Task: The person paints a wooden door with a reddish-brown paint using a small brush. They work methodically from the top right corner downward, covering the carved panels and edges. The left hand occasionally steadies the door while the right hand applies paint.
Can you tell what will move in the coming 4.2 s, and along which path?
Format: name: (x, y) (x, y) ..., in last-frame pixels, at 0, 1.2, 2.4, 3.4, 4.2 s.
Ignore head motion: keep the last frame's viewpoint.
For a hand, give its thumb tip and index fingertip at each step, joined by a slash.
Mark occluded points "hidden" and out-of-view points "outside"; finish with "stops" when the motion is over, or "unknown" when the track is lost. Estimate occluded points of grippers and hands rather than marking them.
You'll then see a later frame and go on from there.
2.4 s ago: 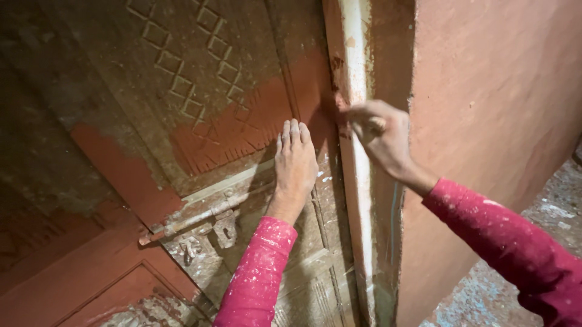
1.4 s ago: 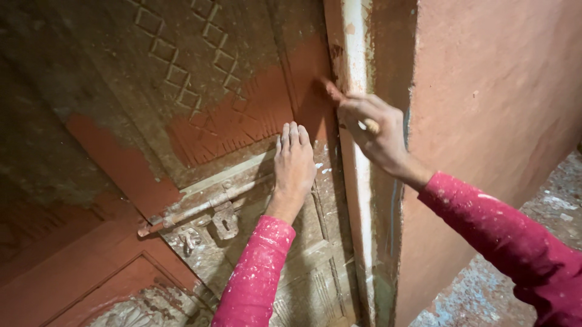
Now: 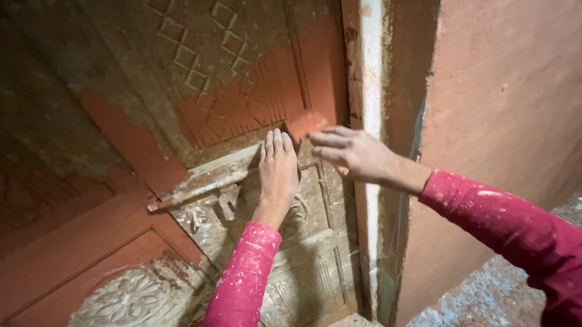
small paintbrush with wooden handle: (316, 139) (309, 155) (293, 166) (279, 161) (266, 175)
left hand: (290, 159)/(283, 134) (269, 163)/(262, 142) (255, 167)/(247, 146) (245, 176)/(236, 152) (235, 176)/(226, 152)
right hand: (332, 164)/(312, 151) (331, 188)/(309, 170) (312, 198)/(291, 181) (300, 195)/(280, 182) (278, 200)/(264, 187)

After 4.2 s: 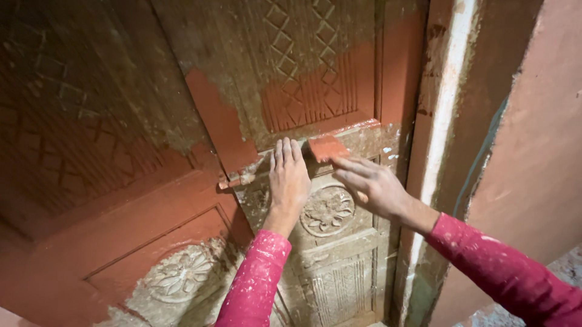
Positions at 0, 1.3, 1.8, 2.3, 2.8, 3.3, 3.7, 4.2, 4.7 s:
small paintbrush with wooden handle: (336, 162) (324, 163) (322, 167) (322, 153) (318, 141) (314, 152) (308, 173) (304, 158) (304, 145)
left hand: (299, 163)/(292, 139) (284, 165)/(277, 144) (283, 167)/(275, 144) (282, 169)/(274, 145) (287, 170)/(281, 147) (275, 171)/(268, 145) (273, 174)/(266, 147) (274, 172)/(265, 147) (269, 176)/(260, 150)
right hand: (345, 187)/(335, 173) (339, 193)/(324, 178) (336, 196)/(320, 182) (336, 183)/(320, 169) (333, 173)/(319, 161) (332, 186)/(313, 168) (323, 204)/(305, 188) (322, 193)/(302, 176) (322, 174)/(307, 160)

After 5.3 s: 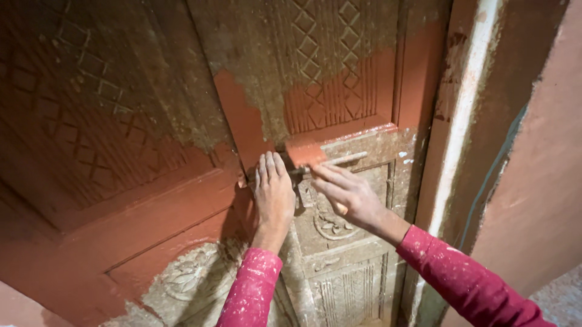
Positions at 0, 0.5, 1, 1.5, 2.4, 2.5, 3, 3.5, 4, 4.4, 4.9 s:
small paintbrush with wooden handle: (314, 164) (383, 146) (319, 171) (391, 153) (361, 166) (357, 166) (386, 152) (349, 166) (311, 178) (345, 165) (293, 185)
left hand: (281, 178)/(272, 153) (281, 179)/(270, 152) (273, 180)/(264, 153) (305, 174)/(296, 148) (304, 169)/(291, 148) (299, 171)/(286, 149) (293, 175)/(280, 149) (280, 178)/(272, 152) (275, 179)/(267, 154) (270, 180)/(264, 154) (263, 181)/(255, 155)
right hand: (324, 193)/(313, 180) (387, 164)/(388, 152) (330, 187)/(328, 174) (388, 171)/(387, 159) (372, 191)/(365, 180) (370, 190)/(365, 181) (387, 174)/(380, 163) (350, 183)/(343, 175) (320, 202)/(310, 192) (346, 182)/(338, 177) (308, 212)/(294, 201)

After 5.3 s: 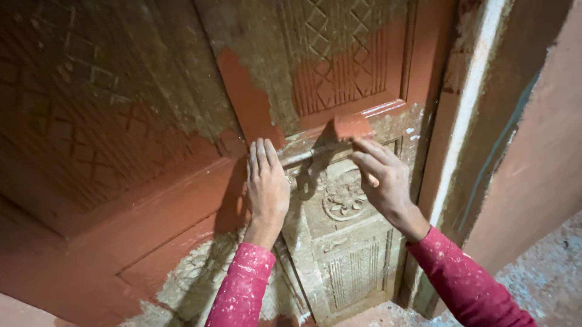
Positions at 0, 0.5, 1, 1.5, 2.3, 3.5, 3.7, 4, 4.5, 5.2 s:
small paintbrush with wooden handle: (358, 141) (314, 149) (317, 150) (316, 159) (309, 137) (304, 109) (309, 136) (315, 128) (317, 140) (320, 134)
left hand: (282, 173)/(265, 142) (261, 174)/(250, 145) (269, 170)/(260, 140) (272, 167)/(264, 139) (280, 169)/(266, 137) (269, 173)/(260, 139) (266, 168)/(256, 136) (272, 166)/(260, 135) (270, 163)/(261, 134) (276, 163)/(269, 132)
right hand: (361, 165)/(352, 157) (318, 165)/(310, 160) (321, 163)/(312, 159) (326, 178)/(313, 170) (319, 158)/(311, 147) (314, 133)/(307, 124) (316, 155)/(307, 145) (322, 131)/(313, 125) (322, 146)/(317, 137) (325, 142)/(320, 130)

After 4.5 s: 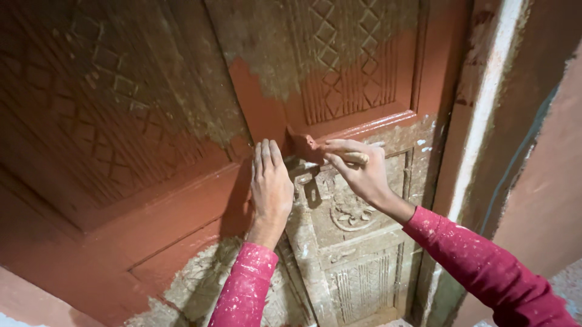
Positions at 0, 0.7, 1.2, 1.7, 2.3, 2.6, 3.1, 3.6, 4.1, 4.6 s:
small paintbrush with wooden handle: (324, 148) (326, 142) (337, 116) (341, 86) (352, 80) (358, 110) (374, 76) (384, 108) (388, 121) (392, 91)
left hand: (277, 169)/(270, 141) (284, 169)/(278, 139) (286, 161)/(282, 133) (295, 155)/(291, 125) (301, 147)/(297, 118) (305, 144)/(299, 117) (315, 141)/(311, 113) (324, 134)/(319, 108) (326, 136)/(322, 111) (332, 136)/(324, 107)
right hand: (328, 155)/(323, 145) (331, 150)/(327, 138) (339, 127)/(336, 114) (344, 102)/(343, 90) (359, 96)/(352, 88) (364, 124)/(358, 116) (380, 98)/(376, 87) (390, 120)/(382, 112) (395, 132)/(388, 125) (393, 99)/(387, 93)

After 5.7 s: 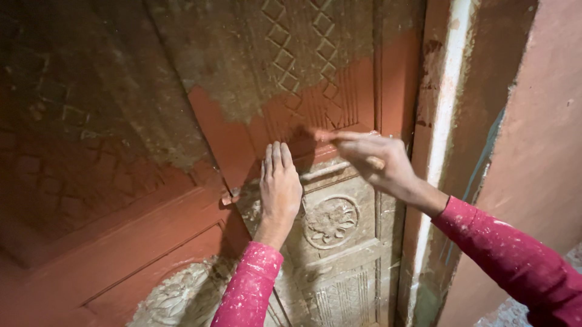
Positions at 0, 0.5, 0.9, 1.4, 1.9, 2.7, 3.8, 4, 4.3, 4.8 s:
small paintbrush with wooden handle: (339, 142) (337, 164) (328, 172) (321, 184) (389, 155) (428, 154) (404, 170) (428, 157) (410, 169) (436, 155)
left hand: (287, 169)/(282, 144) (276, 178)/(268, 156) (274, 187)/(265, 162) (278, 186)/(271, 163) (293, 187)/(286, 162) (347, 179)/(334, 156) (354, 176)/(342, 156) (352, 176)/(341, 155) (351, 177)/(344, 156) (362, 180)/(350, 161)
right hand: (345, 156)/(337, 148) (340, 180)/(337, 171) (336, 183)/(332, 174) (329, 199)/(325, 188) (390, 169)/(391, 157) (430, 175)/(432, 161) (412, 184)/(411, 174) (434, 174)/(433, 162) (414, 189)/(413, 175) (438, 175)/(439, 163)

